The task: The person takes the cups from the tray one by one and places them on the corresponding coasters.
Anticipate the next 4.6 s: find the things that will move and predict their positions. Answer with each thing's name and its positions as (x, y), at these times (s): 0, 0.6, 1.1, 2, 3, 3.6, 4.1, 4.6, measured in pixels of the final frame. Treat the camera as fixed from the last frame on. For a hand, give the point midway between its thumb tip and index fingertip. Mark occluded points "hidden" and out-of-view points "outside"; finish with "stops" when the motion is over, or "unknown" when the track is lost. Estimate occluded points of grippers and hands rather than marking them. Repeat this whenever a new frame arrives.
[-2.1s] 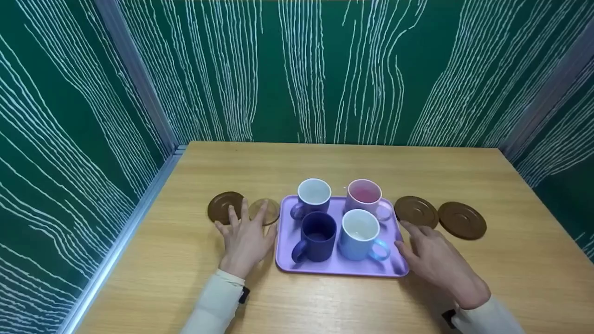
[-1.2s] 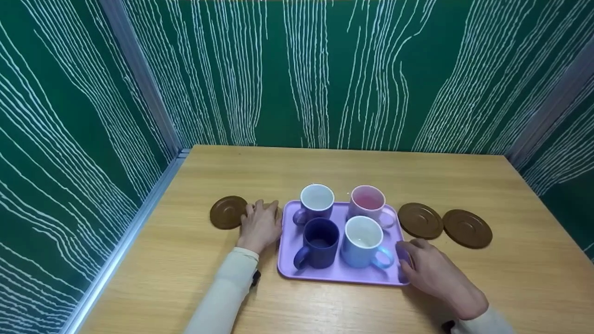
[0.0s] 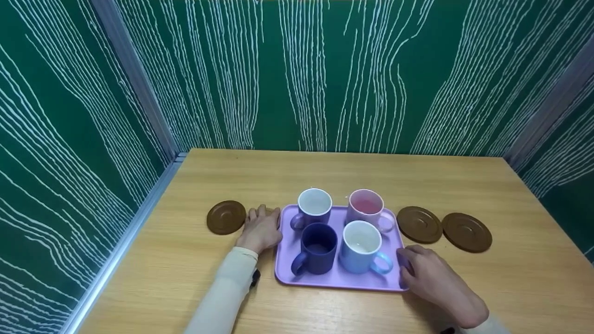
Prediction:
small tan coaster: hidden hidden (274, 201) (298, 189) (296, 188) (311, 189) (317, 188) (317, 187)
left hand: (289, 218) (290, 217) (290, 211) (295, 191) (313, 191) (323, 188) stops

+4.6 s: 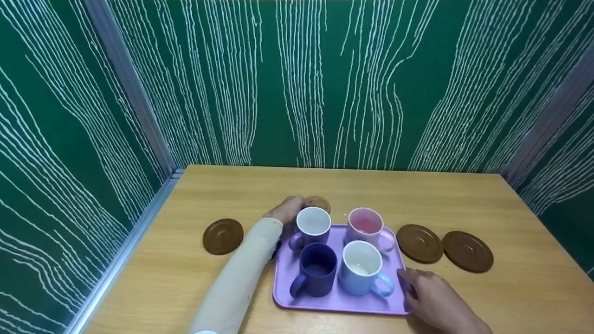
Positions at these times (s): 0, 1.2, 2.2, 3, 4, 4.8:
left hand: (322, 211) (291, 201) (296, 261) (293, 262) unknown
right hand: (411, 284) (412, 287) (411, 284) (410, 284) (425, 234) (416, 239)

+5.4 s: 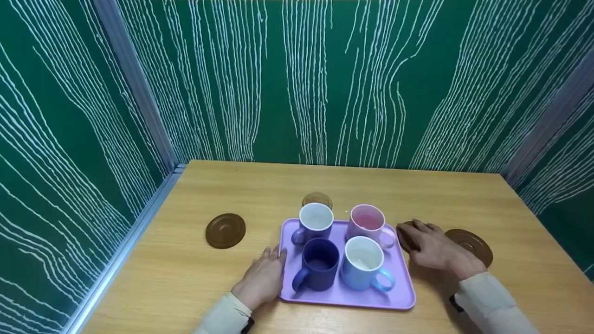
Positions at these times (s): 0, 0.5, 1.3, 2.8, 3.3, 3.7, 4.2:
dark brown saucer coaster: (419, 239) (416, 230) (406, 213) (375, 205) stops
right hand: (416, 235) (412, 226) (405, 208) (373, 206) (389, 197) (408, 194) (422, 197)

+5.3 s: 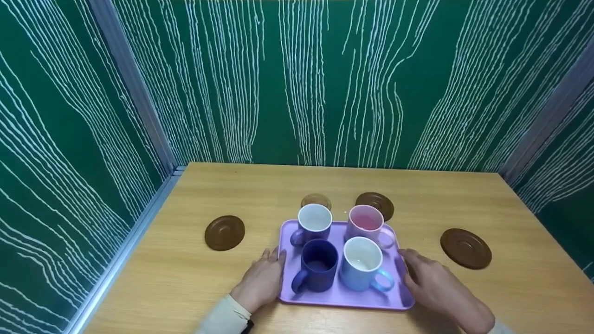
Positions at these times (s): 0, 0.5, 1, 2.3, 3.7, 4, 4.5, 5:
dark brown saucer coaster: (225, 233) (225, 233) (225, 233) (225, 233) (225, 232) (228, 228) (240, 219) (256, 209)
left hand: (295, 258) (295, 258) (294, 258) (261, 222) (252, 223) (254, 220) (265, 212) (281, 204)

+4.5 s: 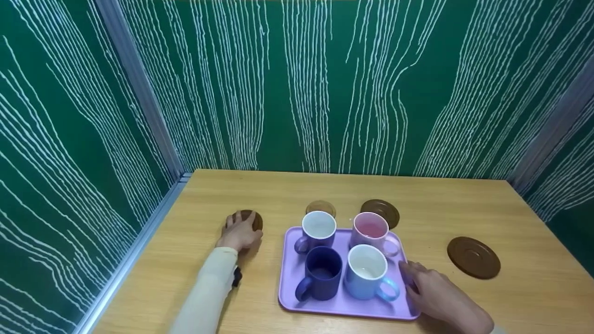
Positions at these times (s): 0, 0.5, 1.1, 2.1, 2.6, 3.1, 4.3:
dark brown saucer coaster: (244, 225) (261, 216) (267, 213) stops
left hand: (270, 219) (285, 211) (291, 208) (295, 207) (287, 207) (296, 240) (300, 263)

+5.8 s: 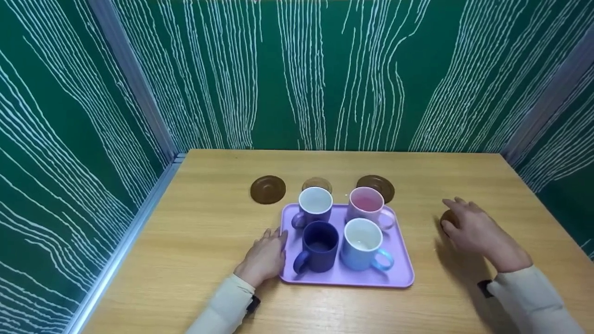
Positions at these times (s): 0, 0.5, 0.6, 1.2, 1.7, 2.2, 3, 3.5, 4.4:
dark brown saucer coaster: (463, 226) (464, 226) (464, 226) (457, 218) (450, 207) (441, 198) (431, 192) stops
right hand: (452, 210) (459, 219) (459, 219) (454, 212) (447, 202) (437, 192) (426, 187) (427, 184) (423, 204)

